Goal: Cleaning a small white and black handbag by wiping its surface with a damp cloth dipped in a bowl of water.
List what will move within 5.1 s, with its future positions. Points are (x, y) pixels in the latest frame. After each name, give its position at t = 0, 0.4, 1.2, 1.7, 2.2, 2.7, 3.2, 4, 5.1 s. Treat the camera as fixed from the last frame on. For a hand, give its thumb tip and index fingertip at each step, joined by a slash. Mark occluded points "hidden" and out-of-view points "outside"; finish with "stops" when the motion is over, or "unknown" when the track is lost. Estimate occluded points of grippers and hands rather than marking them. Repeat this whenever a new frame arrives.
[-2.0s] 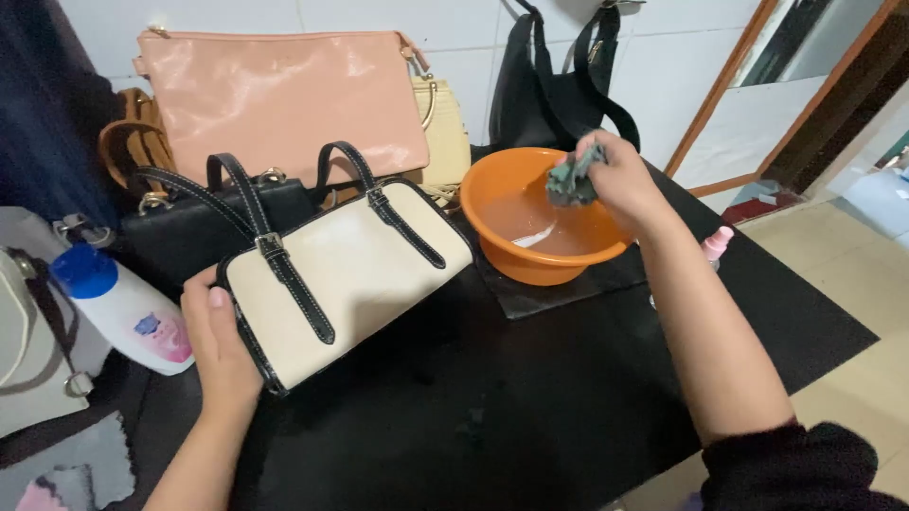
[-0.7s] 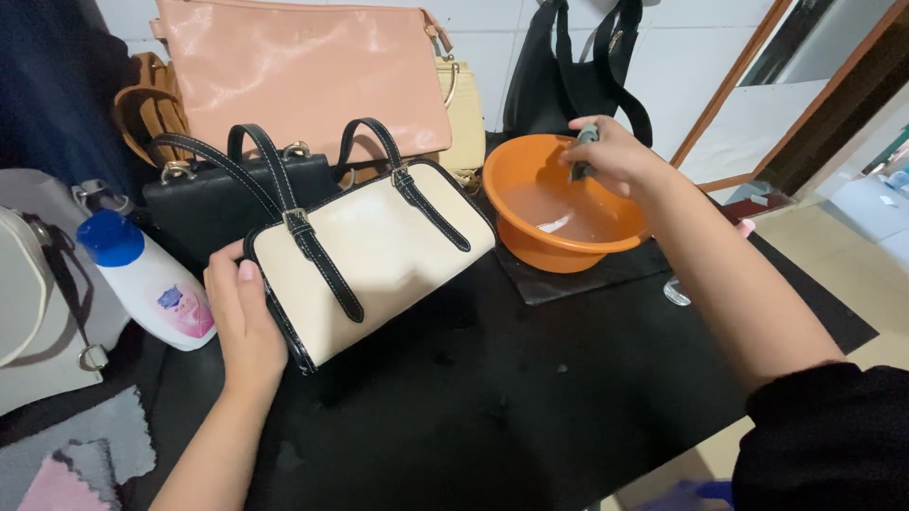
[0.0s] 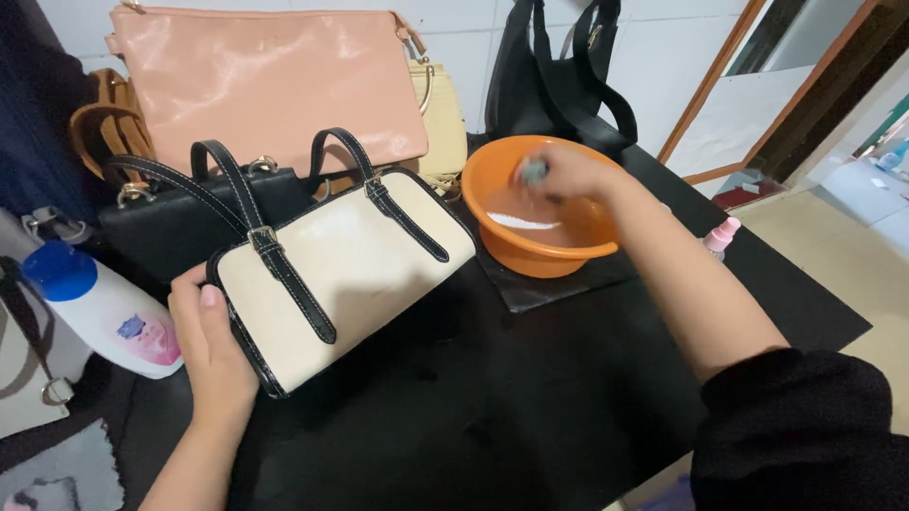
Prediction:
green and gray cleaning cloth: (534, 172) (542, 149) (552, 139) (557, 133) (513, 131) (445, 127) (344, 194) (408, 247) (393, 185)
right hand: (528, 194)/(517, 178) (514, 150)/(519, 168) (539, 99)/(562, 146) (534, 121)/(523, 124) (539, 110)/(567, 150) (431, 146)/(444, 73) (355, 212)/(339, 203) (424, 255)/(412, 265) (389, 192)/(369, 174)

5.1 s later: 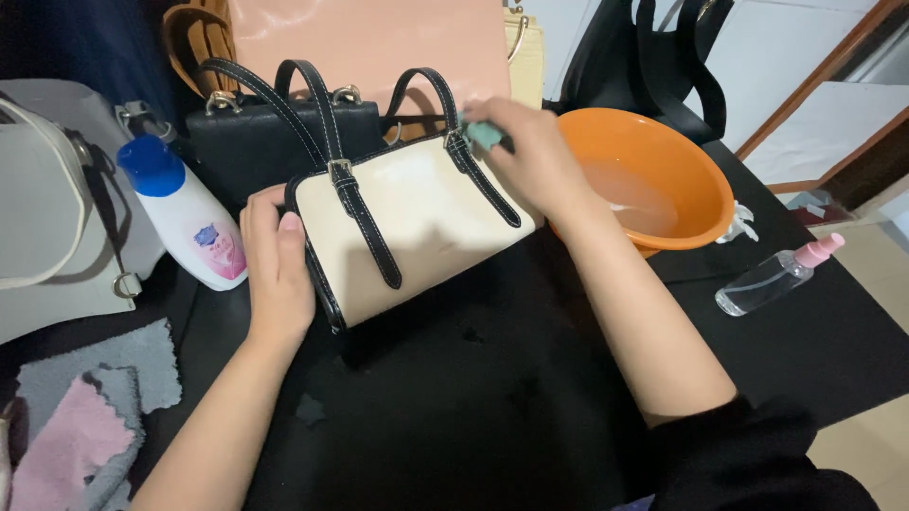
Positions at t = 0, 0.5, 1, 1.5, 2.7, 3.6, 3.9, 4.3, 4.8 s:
green and gray cleaning cloth: (483, 135) (504, 172) (528, 230) (574, 212) (455, 346) (483, 219) (501, 239) (487, 236) (467, 273)
right hand: (476, 142)/(460, 120) (513, 188)/(488, 174) (550, 258)/(517, 237) (599, 224)/(577, 184) (473, 353)/(446, 322) (514, 252)/(477, 237) (531, 288)/(492, 263) (504, 246)/(476, 214) (464, 251)/(438, 221)

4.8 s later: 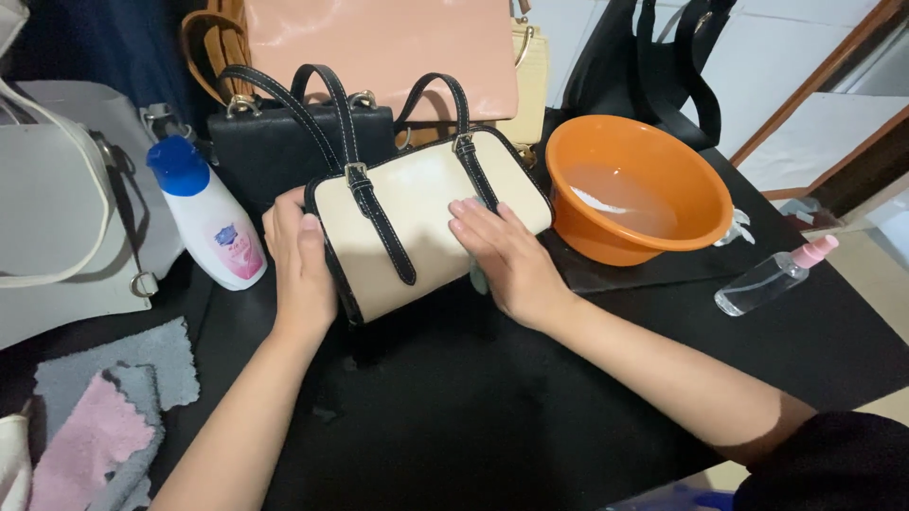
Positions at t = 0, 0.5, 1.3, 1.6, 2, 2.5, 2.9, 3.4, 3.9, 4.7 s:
green and gray cleaning cloth: (479, 273) (436, 259) (483, 223) (486, 117) (409, 165) (496, 221) (441, 149) (398, 230) (361, 267) (397, 173)
left hand: (302, 219)/(322, 201) (302, 222)/(321, 202) (317, 220)/(329, 202) (317, 221)/(328, 202) (319, 220)/(329, 198) (322, 220)/(334, 199) (319, 219)/(328, 199) (320, 219)/(333, 200) (321, 216)/(338, 203) (312, 211)/(335, 196)
right hand: (475, 251)/(451, 221) (408, 302)/(372, 279) (514, 221)/(479, 194) (500, 142)/(490, 108) (432, 184)/(402, 167) (500, 183)/(458, 216) (459, 185)/(419, 160) (429, 268)/(381, 254) (389, 319)/(343, 327) (442, 145)/(395, 133)

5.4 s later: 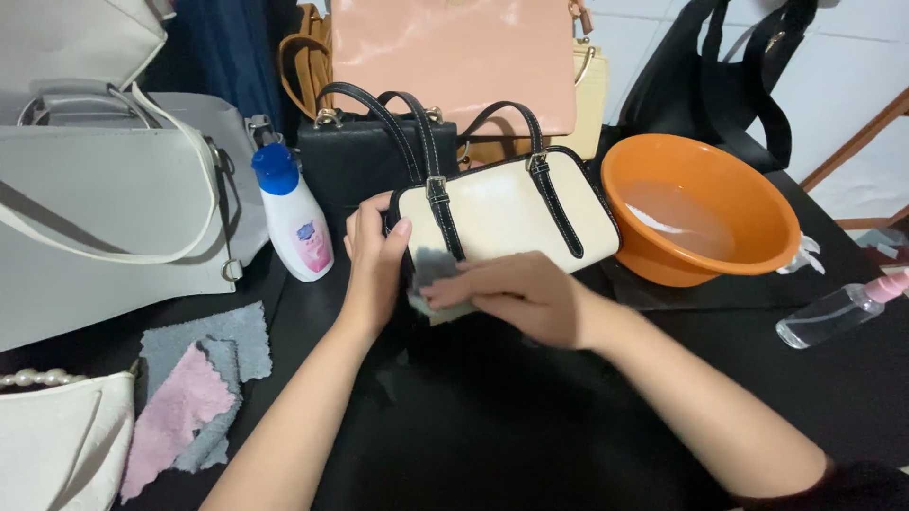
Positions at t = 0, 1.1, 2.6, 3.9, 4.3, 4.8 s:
green and gray cleaning cloth: (436, 282) (636, 256) (747, 176) (665, 209) (683, 199) (712, 190)
left hand: (406, 220)/(401, 206) (407, 239)/(395, 205) (411, 259)/(397, 206) (419, 252)/(400, 197) (414, 251)/(395, 197) (409, 257)/(396, 205)
right hand: (469, 293)/(431, 302) (655, 215)/(604, 209) (746, 127)/(746, 169) (666, 223)/(647, 195) (686, 181)/(686, 196) (725, 185)/(684, 192)

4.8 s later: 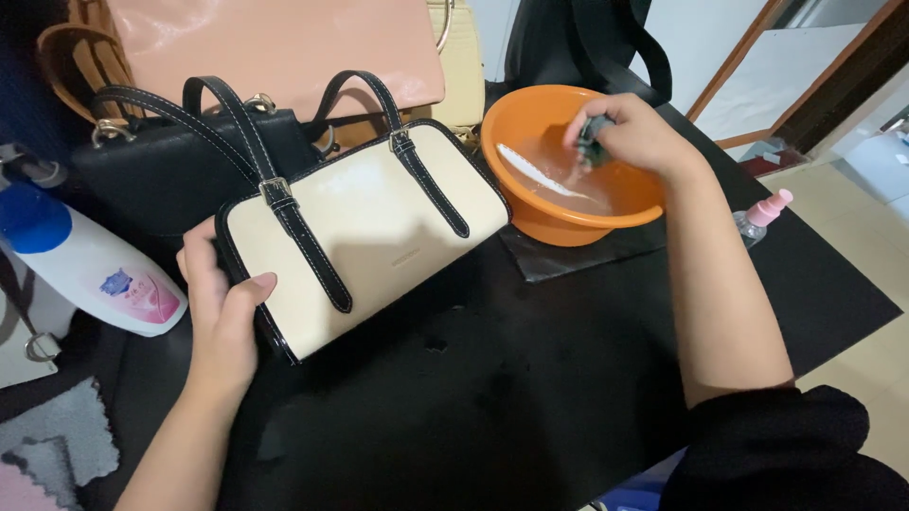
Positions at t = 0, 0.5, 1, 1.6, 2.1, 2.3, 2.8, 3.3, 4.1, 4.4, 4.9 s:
green and gray cleaning cloth: (592, 141) hidden hidden (608, 113) (600, 118) (606, 108) (597, 107) (589, 106) (604, 123) hidden hidden
right hand: (604, 133)/(567, 147) (566, 99)/(608, 147) (608, 46)/(623, 111) (622, 53)/(582, 103) (597, 98)/(577, 91) (612, 98)/(587, 100) (621, 51)/(638, 110) (564, 115)/(567, 85) (595, 72)/(578, 110) (567, 83)/(590, 137) (549, 59)/(562, 117)

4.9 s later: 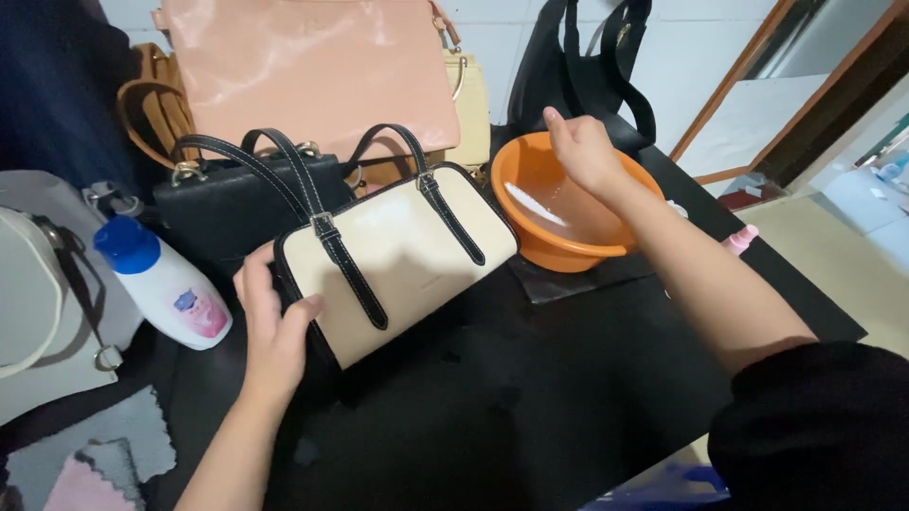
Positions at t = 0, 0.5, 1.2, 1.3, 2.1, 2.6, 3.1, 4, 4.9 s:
green and gray cleaning cloth: hidden hidden hidden hidden (508, 150) (357, 213) (411, 326) (412, 329) (402, 188)
left hand: (318, 302)/(290, 247) (311, 303)/(287, 250) (319, 296)/(287, 242) (319, 296)/(287, 243) (320, 298)/(288, 244) (318, 307)/(291, 245) (315, 306)/(291, 244) (305, 302)/(282, 238) (369, 134)/(384, 152)
right hand: (549, 111)/(560, 159) (531, 130)/(538, 151) (568, 85)/(586, 141) (564, 94)/(581, 141) (537, 176)/(489, 116) (359, 230)/(344, 211) (430, 333)/(401, 339) (421, 284)/(403, 299) (428, 201)/(414, 163)

